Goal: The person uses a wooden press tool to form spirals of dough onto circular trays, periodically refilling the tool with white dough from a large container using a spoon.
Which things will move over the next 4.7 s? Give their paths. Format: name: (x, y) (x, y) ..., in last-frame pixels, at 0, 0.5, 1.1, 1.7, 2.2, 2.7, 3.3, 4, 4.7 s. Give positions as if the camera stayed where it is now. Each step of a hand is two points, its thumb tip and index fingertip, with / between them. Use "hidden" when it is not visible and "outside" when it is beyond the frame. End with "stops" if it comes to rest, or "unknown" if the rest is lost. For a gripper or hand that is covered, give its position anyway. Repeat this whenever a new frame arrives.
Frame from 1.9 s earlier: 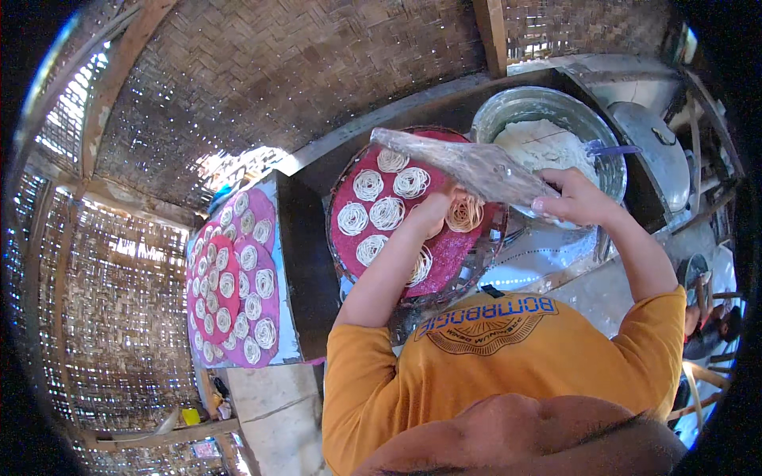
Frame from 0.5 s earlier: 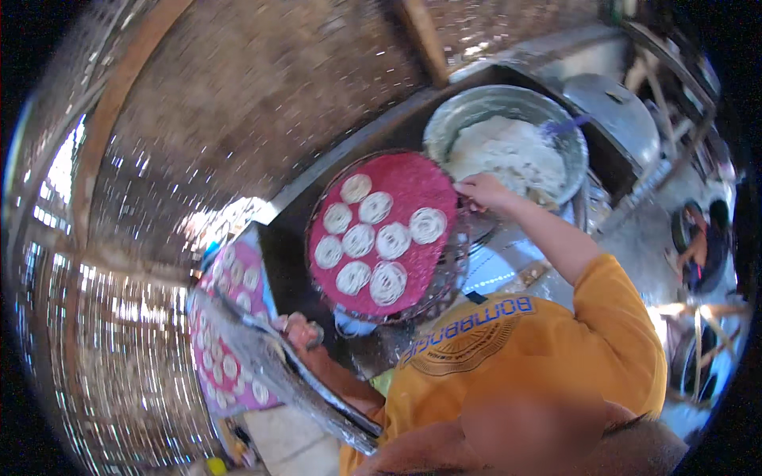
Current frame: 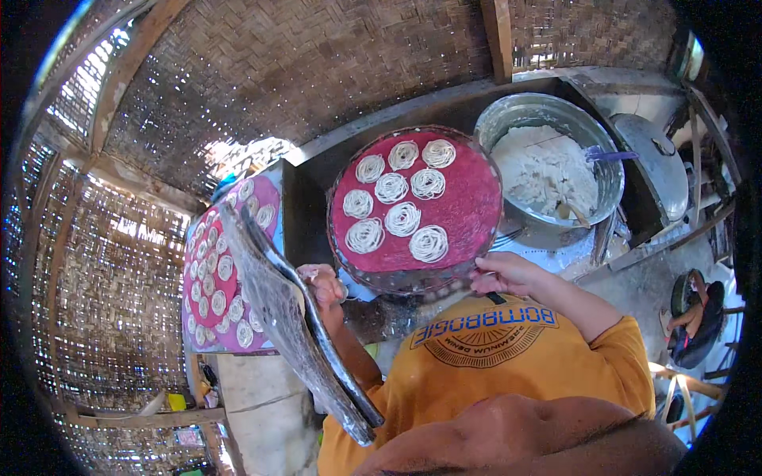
wooden press plunger with handle: (280, 321) (334, 287) (469, 180) (576, 153) (574, 141) (429, 183) (366, 226) (380, 228) (366, 253)
wooden press base with metal barrel: (312, 319) (351, 293) (456, 195) (510, 193) (445, 161) (312, 202) (259, 259) (266, 253) (249, 282)
wooden spoon stick: (571, 212) (571, 212) (571, 212) (571, 212) (571, 212) (570, 212) (588, 183) (595, 205) (594, 204)
left hand: (325, 293)/(314, 267) (361, 262)/(341, 249) (451, 210)/(443, 201) (503, 210)/(491, 201) (467, 186)/(473, 139) (312, 214)/(320, 176) (262, 281)/(262, 242) (275, 275)/(274, 235) (263, 299)/(256, 267)
right hand: (481, 252)/(475, 259) (491, 235)/(484, 240) (514, 212)/(506, 251) (562, 172)/(558, 110) (633, 151)/(638, 144) (578, 218)/(585, 220) (582, 175)/(583, 174) (588, 214)/(588, 211) (589, 217)/(588, 215)

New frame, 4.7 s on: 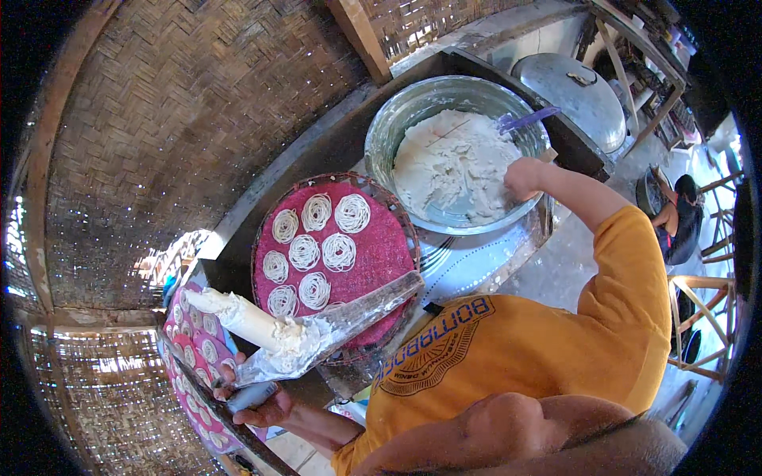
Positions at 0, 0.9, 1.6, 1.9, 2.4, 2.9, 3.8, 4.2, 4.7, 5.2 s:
wooden press plunger with handle: (305, 339) (420, 243) (454, 270) (437, 262) (448, 244) (460, 225) (376, 300) (368, 341) (367, 339) (367, 328)
wooden press base with metal barrel: (223, 411) (372, 253) (402, 234) (377, 226) (409, 219) (396, 200) (253, 293) (267, 298) (265, 295) (206, 355)
wooden spoon stick: (524, 176) (474, 160) (513, 225) (507, 202) (511, 197) (390, 170) (456, 157) (426, 238) (452, 261) (450, 243)
left hand: (240, 420)/(221, 394) (393, 257)/(372, 227) (430, 242)/(409, 215) (401, 235)/(384, 209) (417, 231)/(399, 216) (399, 196)/(387, 175) (270, 298)/(268, 270) (274, 320)/(277, 299) (274, 316)/(275, 298) (244, 354)/(226, 326)
right hand: (522, 194)/(520, 190) (529, 167)/(501, 158) (464, 291)/(456, 285) (576, 221)/(567, 215) (464, 272)/(458, 265) (455, 202)/(461, 175) (498, 194)/(496, 178) (434, 259)/(430, 241) (485, 274)/(485, 259) (481, 266)/(483, 251)

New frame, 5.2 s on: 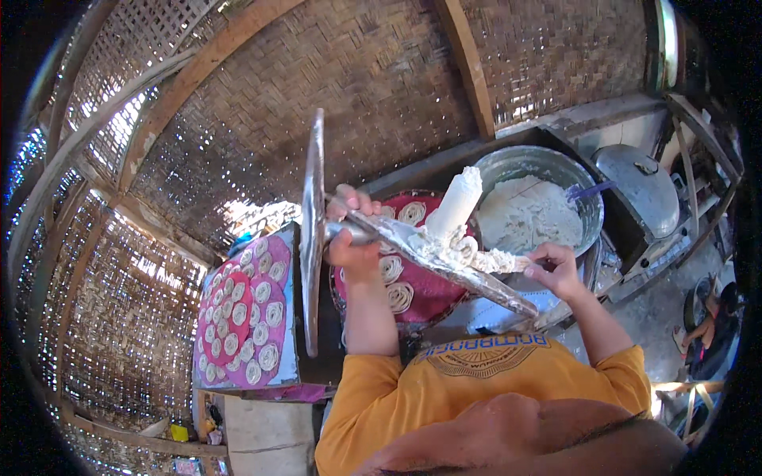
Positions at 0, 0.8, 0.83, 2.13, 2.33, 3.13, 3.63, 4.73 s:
wooden press plunger with handle: (438, 256) (438, 185) (438, 184) (494, 232) (485, 225) (472, 223) (395, 252) (436, 225)
wooden press base with metal barrel: (314, 228) (506, 289) (509, 288) (439, 248) (384, 233) (402, 269) (405, 286) (429, 257)
wooden spoon stick: (506, 262) (507, 216) (507, 215) (597, 227) (588, 247) stops
left hand: (344, 240)/(342, 217) (468, 260)/(469, 254) (475, 257)/(479, 257) (461, 244)/(455, 218) (439, 230)/(418, 216) (428, 290)/(411, 249) (437, 301)/(422, 261) (329, 204)/(353, 186)
right hand: (526, 274)/(529, 263) (525, 235)/(529, 228) (524, 233)/(529, 227) (573, 221)/(579, 212) (564, 228)/(568, 216) (468, 268)/(472, 181) (447, 304)/(418, 268) (492, 236)/(480, 257)

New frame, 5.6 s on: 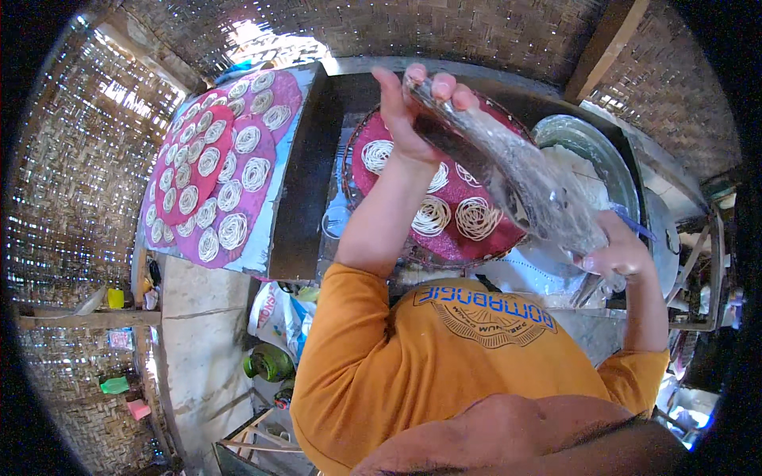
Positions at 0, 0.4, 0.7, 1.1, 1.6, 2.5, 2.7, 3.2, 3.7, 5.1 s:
wooden press plunger with handle: (530, 184) (516, 202) (525, 201) (501, 182) (521, 176) (526, 158) (536, 178) (522, 183) (525, 176) (513, 285)
wooden press base with metal barrel: (506, 196) (491, 202) (498, 203) (489, 166) (514, 175) (511, 146) (520, 164) (517, 171) hidden (522, 302)
red round sheet with dough spirals: (443, 184) (443, 184) (443, 184) (443, 184) (443, 184) (443, 184) (443, 184) (443, 184) (443, 184) (421, 145)
round woven bamboo tray: (438, 190) (438, 190) (438, 190) (438, 190) (438, 190) (438, 190) (438, 190) (438, 190) (438, 190) (412, 149)
left hand: (370, 75)/(413, 79) (365, 89)/(409, 94) (456, 118)/(484, 122) (482, 203)/(485, 195) (427, 38)/(495, 41) (415, 40)/(464, 23) (422, 52)/(473, 37) (423, 55)/(476, 42) (519, 173)/(514, 175) (353, 134)/(337, 123)
right hand: (591, 269)/(563, 228) (572, 283)/(548, 239) (575, 287)/(551, 244) (566, 273)/(550, 223) (582, 259)/(552, 235) (580, 210)/(573, 215) (592, 233)/(585, 233) (583, 242)/(573, 231) (584, 243)/(574, 215) (539, 348)/(550, 314)

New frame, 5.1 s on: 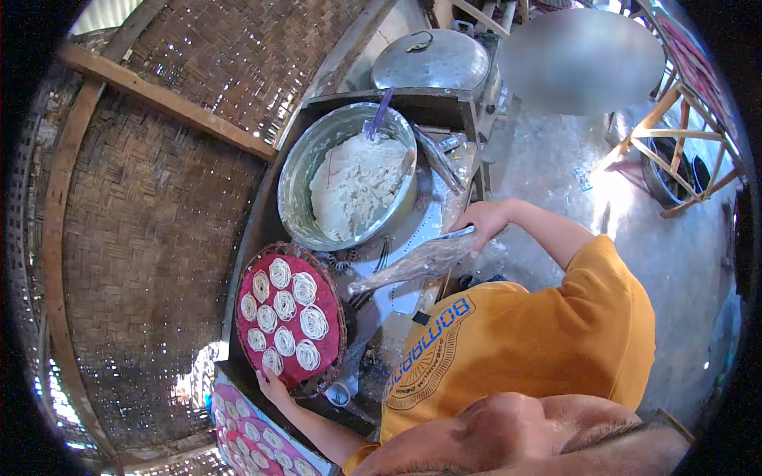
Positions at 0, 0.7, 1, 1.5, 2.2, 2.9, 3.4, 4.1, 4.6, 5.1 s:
wooden press plunger with handle: (429, 258) (398, 280) (392, 288) (401, 280) (401, 280) (401, 280) (401, 280) (401, 280) (401, 280) hidden
wooden press base with metal barrel: (426, 271) (386, 272) (374, 283) (387, 279) (387, 279) (387, 279) (387, 279) (387, 279) (387, 279) hidden
red round sheet with dough spirals: (289, 315) (286, 312) (292, 325) (292, 320) (292, 314) (293, 313) (293, 314) (295, 301) (297, 292) (245, 352)
round woven bamboo tray: (295, 319) (292, 315) (295, 328) (293, 326) (292, 324) (292, 327) (291, 329) (299, 314) (300, 302) (288, 352)
left hand: (264, 368)/(257, 371) (254, 366)/(253, 373) (259, 382)/(258, 379) (268, 373)/(256, 375) (287, 361)/(262, 366) (296, 368)/(275, 365) (290, 370)/(275, 371) (278, 368)/(276, 372) (278, 352)/(276, 357) (220, 404)/(221, 403)
right hand: (479, 259)/(451, 236) (425, 265)/(404, 252) (407, 277)/(393, 262) (291, 251)/(294, 247) (296, 251)/(292, 243) (297, 245)/(295, 239) (297, 248)/(294, 243) (300, 229)/(282, 227) (316, 224)/(297, 218) (225, 295)/(209, 292)

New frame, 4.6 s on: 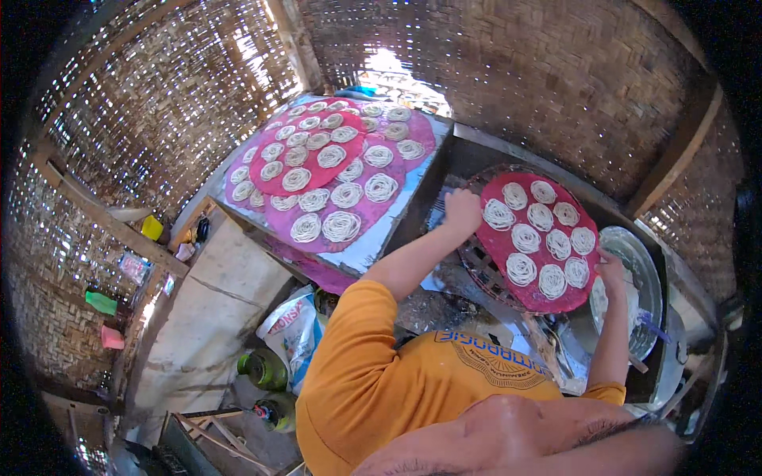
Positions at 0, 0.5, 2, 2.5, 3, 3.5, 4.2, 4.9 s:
red round sheet with dough spirals: (538, 240) (510, 188) (377, 145) stops
round woven bamboo tray: (527, 242) (530, 252) (500, 235) (503, 240) (506, 237) (506, 235) (532, 259) (507, 251)
purple round plastic sheet: hidden hidden (361, 261) (369, 248) (334, 252) (283, 279) (422, 214) (519, 225)
left hand: (482, 211)/(472, 206) (431, 133)/(427, 132) (328, 250)/(317, 254) (328, 242)/(330, 244) (282, 244)/(287, 238) (224, 292)/(231, 265) (420, 255)/(416, 239) (391, 276)/(399, 274)
right hand: (598, 272)/(600, 250) (584, 192)/(575, 164) (481, 179)/(477, 167) (497, 200)/(495, 186) (498, 222)/(494, 206) (465, 254)/(459, 232) (515, 227)/(520, 206) (581, 245)/(591, 230)

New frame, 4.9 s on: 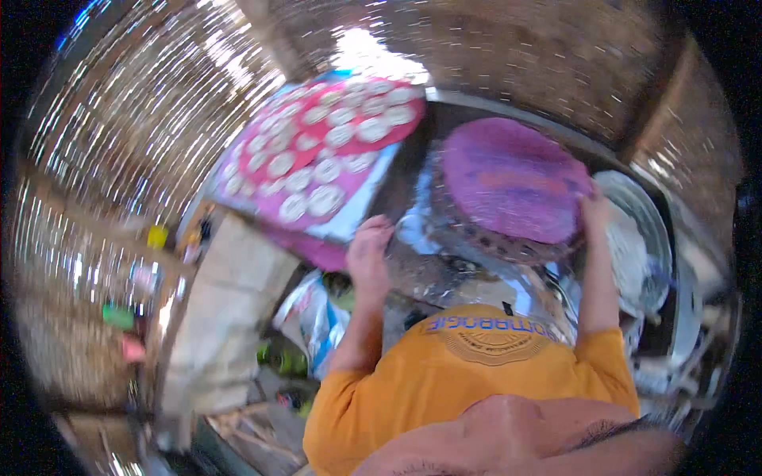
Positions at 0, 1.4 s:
round woven bamboo tray: (506, 208) (496, 187)
purple round plastic sheet: (516, 181) (498, 173)
left hand: (377, 235)/(385, 233) (416, 175)/(421, 167)
right hand: (580, 196)/(589, 181) (535, 329)/(559, 300)

